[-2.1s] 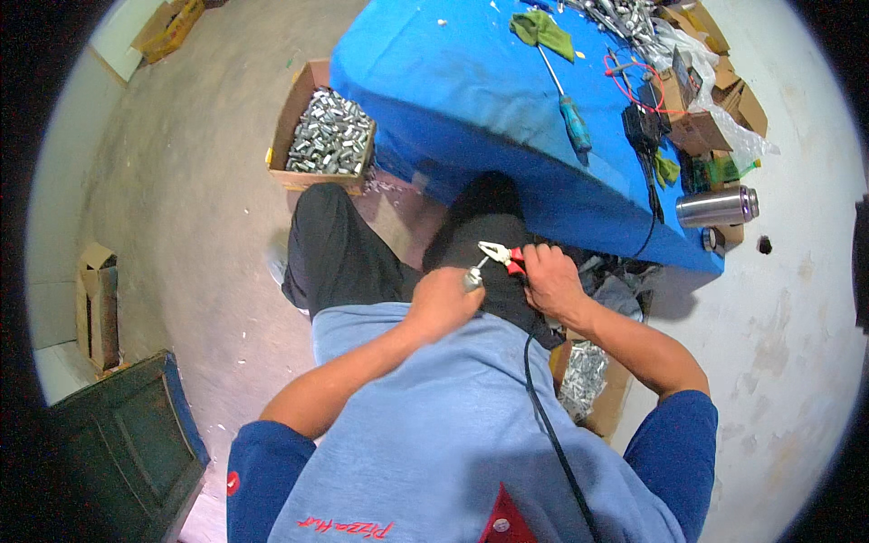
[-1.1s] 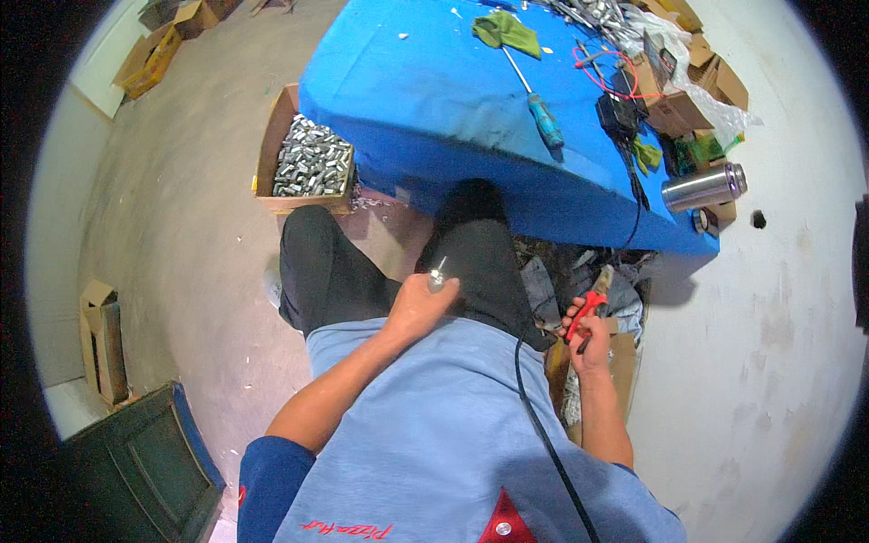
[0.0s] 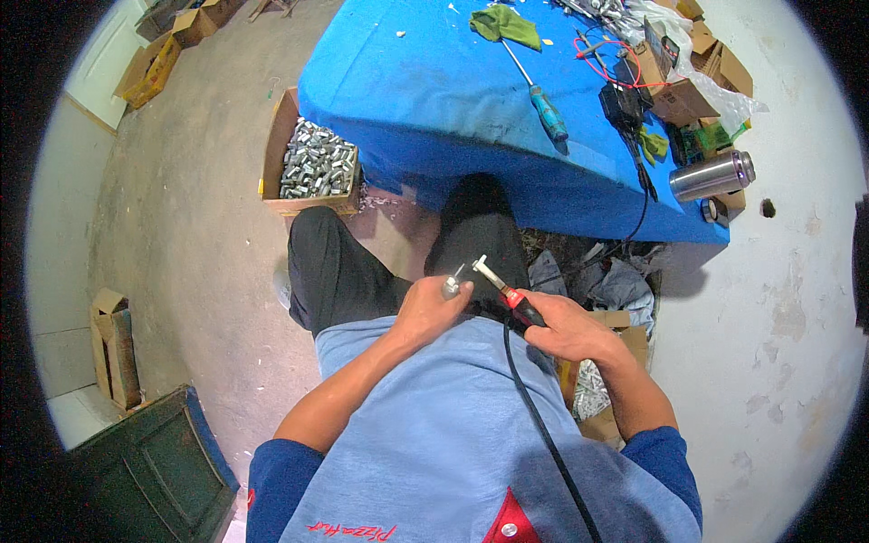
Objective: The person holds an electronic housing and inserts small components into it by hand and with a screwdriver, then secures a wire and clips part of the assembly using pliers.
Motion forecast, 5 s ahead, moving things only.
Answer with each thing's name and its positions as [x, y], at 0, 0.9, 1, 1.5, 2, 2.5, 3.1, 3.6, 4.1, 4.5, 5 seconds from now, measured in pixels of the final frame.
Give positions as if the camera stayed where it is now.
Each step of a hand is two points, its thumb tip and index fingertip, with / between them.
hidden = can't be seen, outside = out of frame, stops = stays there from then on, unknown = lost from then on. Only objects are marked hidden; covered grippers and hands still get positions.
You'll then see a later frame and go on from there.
red and black pliers: [513, 297] [506, 295] [502, 297] [493, 288] [488, 286] [496, 327] [497, 290] [498, 289] [485, 291] [508, 261] [490, 293]
left hand: [469, 286]/[452, 301] [458, 275]/[447, 289] [457, 274]/[448, 287] [453, 282]/[447, 282] [448, 282]/[440, 287] [451, 283]/[445, 290] [455, 277]/[448, 289] [457, 275]/[445, 285] [454, 283]/[448, 288] [462, 274]/[449, 296] [471, 292]/[453, 309]
right hand: [527, 331]/[518, 299] [524, 329]/[525, 283] [519, 330]/[521, 280] [511, 319]/[515, 268] [509, 307]/[510, 285] [524, 363]/[502, 362] [517, 322]/[500, 300] [518, 320]/[504, 298] [510, 323]/[491, 300] [518, 304]/[494, 279] [514, 326]/[497, 293]

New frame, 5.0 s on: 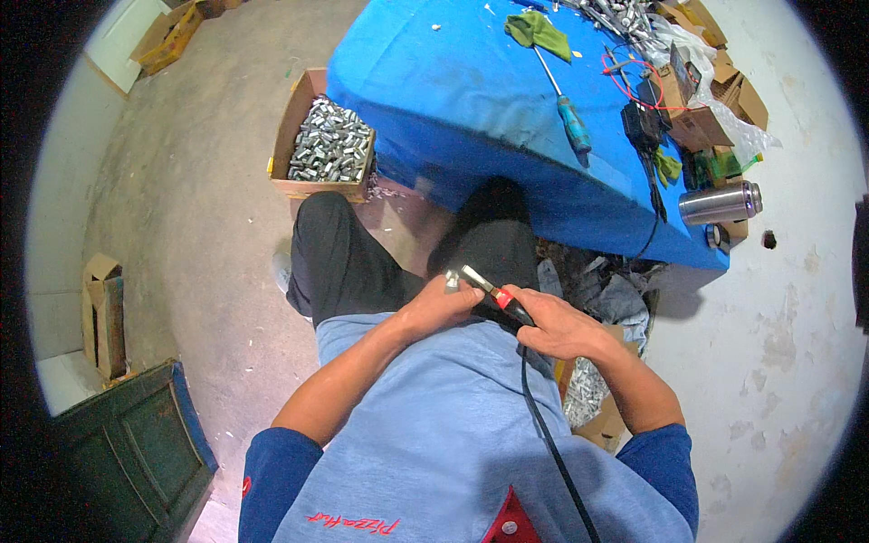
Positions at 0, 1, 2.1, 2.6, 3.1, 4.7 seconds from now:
red and black pliers: [501, 296] [497, 302] [506, 307] [517, 312] [516, 311] [513, 300]
left hand: [482, 293]/[462, 309] [476, 301]/[464, 311] [487, 301]/[483, 311] [481, 302]/[472, 314] stops
right hand: [522, 331]/[507, 297] [522, 332]/[512, 306] [536, 339]/[510, 340] [544, 341]/[522, 339] [548, 341]/[517, 339] [543, 331]/[517, 332]

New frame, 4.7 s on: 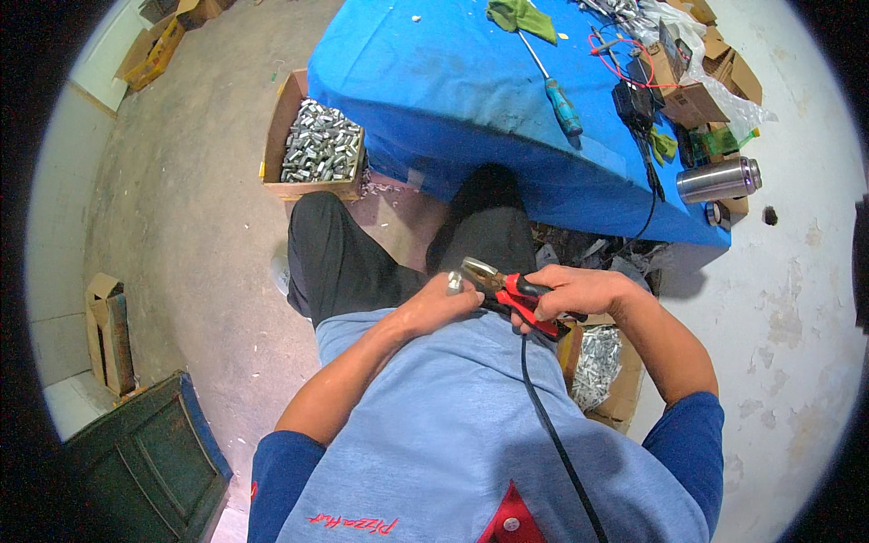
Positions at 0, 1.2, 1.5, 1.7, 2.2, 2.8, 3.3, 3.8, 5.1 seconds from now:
red and black pliers: [511, 289] [510, 272] [515, 292] [509, 281] [511, 283] [523, 265] [506, 294] [510, 297] [499, 294]
right hand: [542, 320]/[517, 321] [532, 311]/[511, 304] [545, 326]/[517, 317] [535, 314]/[508, 304] [534, 314]/[504, 307] [533, 299]/[510, 306] [530, 329]/[503, 322] [536, 332]/[523, 309] [522, 323]/[514, 271]

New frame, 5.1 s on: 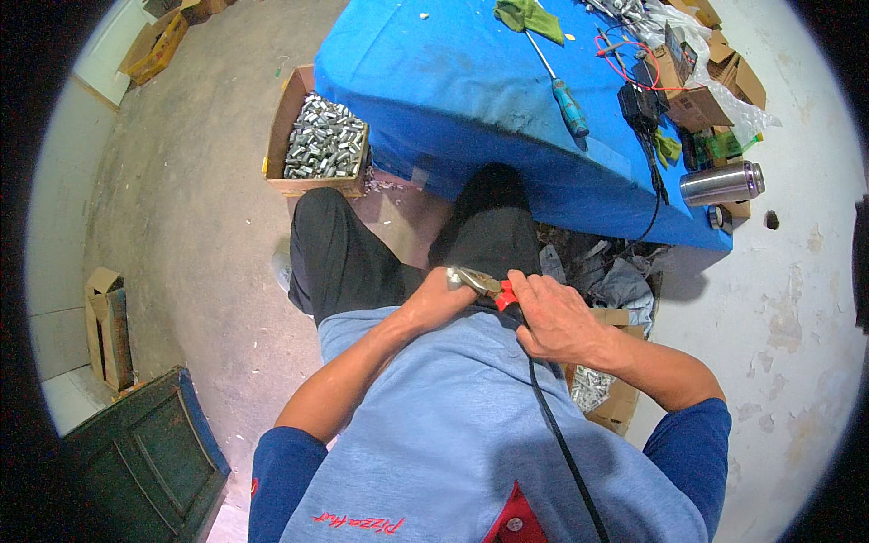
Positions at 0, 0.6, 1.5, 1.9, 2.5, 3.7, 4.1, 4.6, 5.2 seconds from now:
left hand: [479, 290]/[484, 295] [484, 294]/[475, 305] [482, 290]/[465, 304] [478, 287]/[452, 304] [480, 293]/[464, 304] [482, 297]/[466, 309] [480, 302]/[471, 312] [479, 307]/[471, 313] [480, 303]/[478, 309]
right hand: [526, 323]/[519, 270] [534, 330]/[520, 301] [525, 327]/[509, 300] [525, 321]/[509, 287] [525, 324]/[513, 278] [523, 322]/[501, 285] [520, 320]/[498, 283] [522, 323]/[495, 289] [532, 331]/[508, 294]

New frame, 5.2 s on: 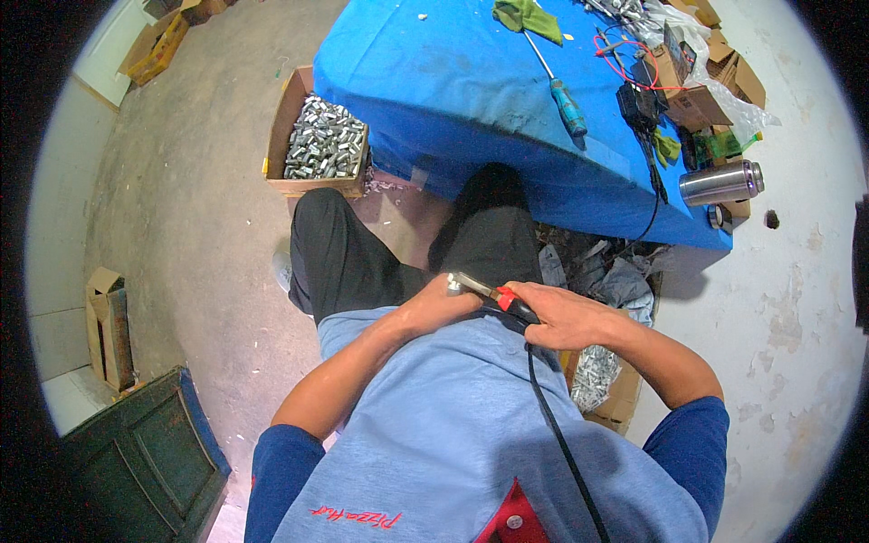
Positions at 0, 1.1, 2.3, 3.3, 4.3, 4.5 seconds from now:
right hand: [531, 331]/[508, 293] [520, 319]/[495, 279] [523, 332]/[500, 289] [525, 320]/[505, 276] [523, 319]/[503, 282] [522, 322]/[502, 283]

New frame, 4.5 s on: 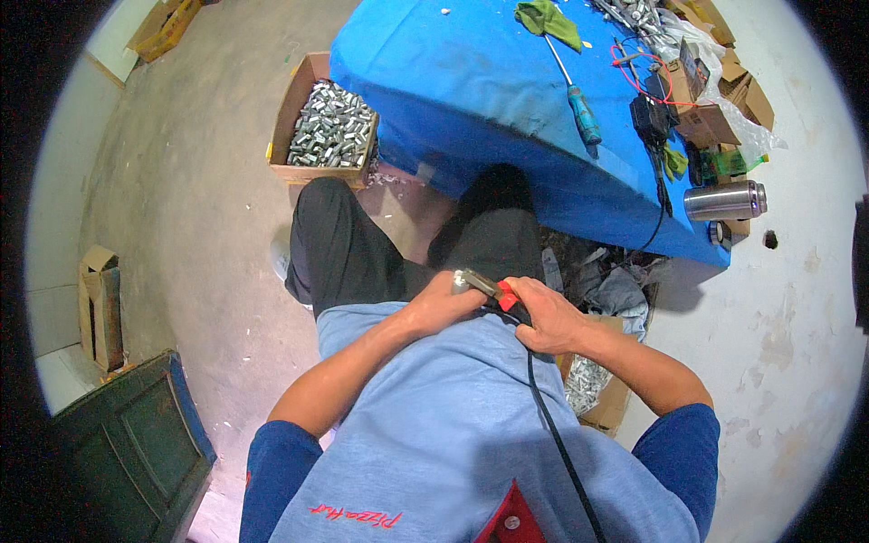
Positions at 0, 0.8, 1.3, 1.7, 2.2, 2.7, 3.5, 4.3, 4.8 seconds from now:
left hand: [486, 295]/[480, 305] [472, 278]/[460, 294] [463, 282]/[458, 284] stops
right hand: [523, 324]/[506, 284] [531, 340]/[517, 303] [522, 333]/[512, 298] [521, 334]/[516, 297] [525, 330]/[510, 289] [520, 335]/[514, 296] [518, 335]/[514, 303] [519, 329]/[515, 294] [515, 330]/[518, 296]

